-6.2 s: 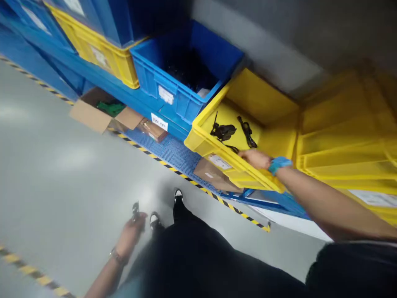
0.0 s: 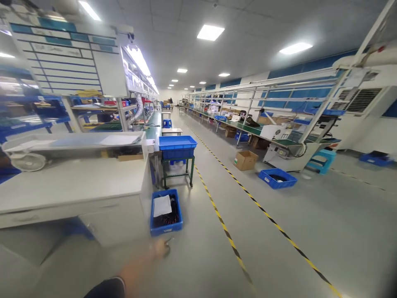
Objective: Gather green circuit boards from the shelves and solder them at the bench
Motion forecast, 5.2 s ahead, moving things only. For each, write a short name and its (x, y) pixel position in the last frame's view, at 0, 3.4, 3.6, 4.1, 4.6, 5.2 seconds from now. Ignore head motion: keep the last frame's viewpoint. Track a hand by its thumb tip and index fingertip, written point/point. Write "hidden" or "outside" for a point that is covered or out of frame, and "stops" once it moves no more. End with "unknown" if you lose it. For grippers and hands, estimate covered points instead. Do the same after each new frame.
long green circuit board: (169, 241) (176, 130) (168, 130) (157, 129) hidden hidden
small round green circuit board: hidden (170, 128) (163, 126) hidden hidden hidden
left hand: (170, 248)/(168, 245) (179, 129)/(177, 130) (170, 130)/(168, 131) (159, 129)/(156, 130) (158, 132)/(159, 133) (159, 136)/(158, 136)

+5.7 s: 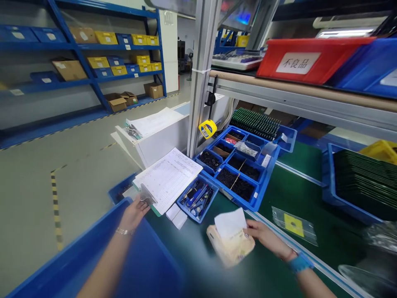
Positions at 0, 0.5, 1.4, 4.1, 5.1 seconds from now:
beige tissue pack: (230, 241) (235, 254) hidden (176, 162) (176, 160)
stack of printed forms: (169, 178) (169, 178) (169, 177) outside outside
left hand: (140, 197)/(144, 196) (141, 196)/(145, 194) (141, 197)/(145, 194) (187, 178)/(183, 175) outside
right hand: (240, 228)/(240, 233) (201, 179)/(198, 179) (190, 169)/(193, 167) outside outside

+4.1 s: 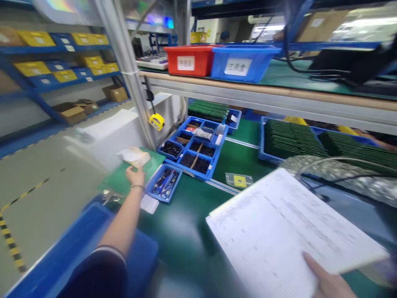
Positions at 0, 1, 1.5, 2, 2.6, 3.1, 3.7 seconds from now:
long green circuit board: hidden hidden hidden (233, 264) (278, 266) (273, 257) (273, 257)
stack of printed forms: (288, 236) (236, 251) (236, 256) (216, 242) (204, 233) (211, 229) (220, 231)
left hand: (144, 166)/(141, 165) (208, 236)/(211, 230) (207, 242)/(209, 231) unknown
right hand: (300, 249)/(297, 236) (286, 263)/(284, 267) (285, 268)/(280, 269) (217, 272)/(215, 253) (265, 274)/(260, 257) (238, 221)/(241, 214) (241, 224)/(238, 221)

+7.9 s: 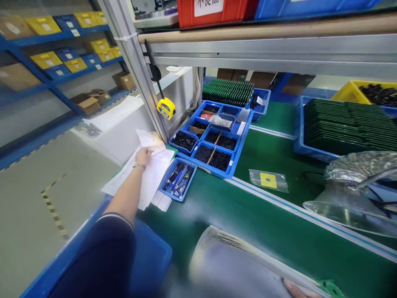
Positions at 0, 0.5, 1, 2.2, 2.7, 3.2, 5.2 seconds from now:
stack of printed forms: hidden hidden (251, 272) (247, 263) (243, 265) (245, 265) outside
white paper sheets: (140, 176) (140, 178) (138, 173) (148, 176) stops
left hand: (151, 150)/(149, 151) (170, 177)/(157, 169) (157, 186)/(153, 171) (211, 219)/(211, 222) (208, 212)/(199, 198) (222, 225)/(221, 224) (250, 203)/(244, 197)

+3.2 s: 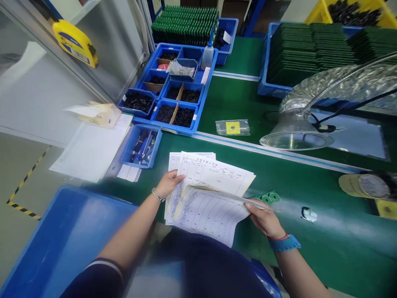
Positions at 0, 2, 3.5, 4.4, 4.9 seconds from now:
long green circuit board: (266, 199) (266, 199) (266, 211) (239, 167) (237, 162)
stack of printed forms: (208, 201) (244, 265) hidden hidden hidden
pair of printed forms: hidden (221, 156) (186, 187) (187, 195) (188, 196)
left hand: (185, 176)/(187, 176) (212, 150)/(207, 146) (174, 188)/(170, 181) (175, 194)/(171, 187) (173, 193)/(171, 187)
right hand: (245, 204)/(242, 201) (301, 282)/(274, 253) (269, 219)/(260, 208) (242, 166)/(239, 171) (234, 170)/(237, 160)

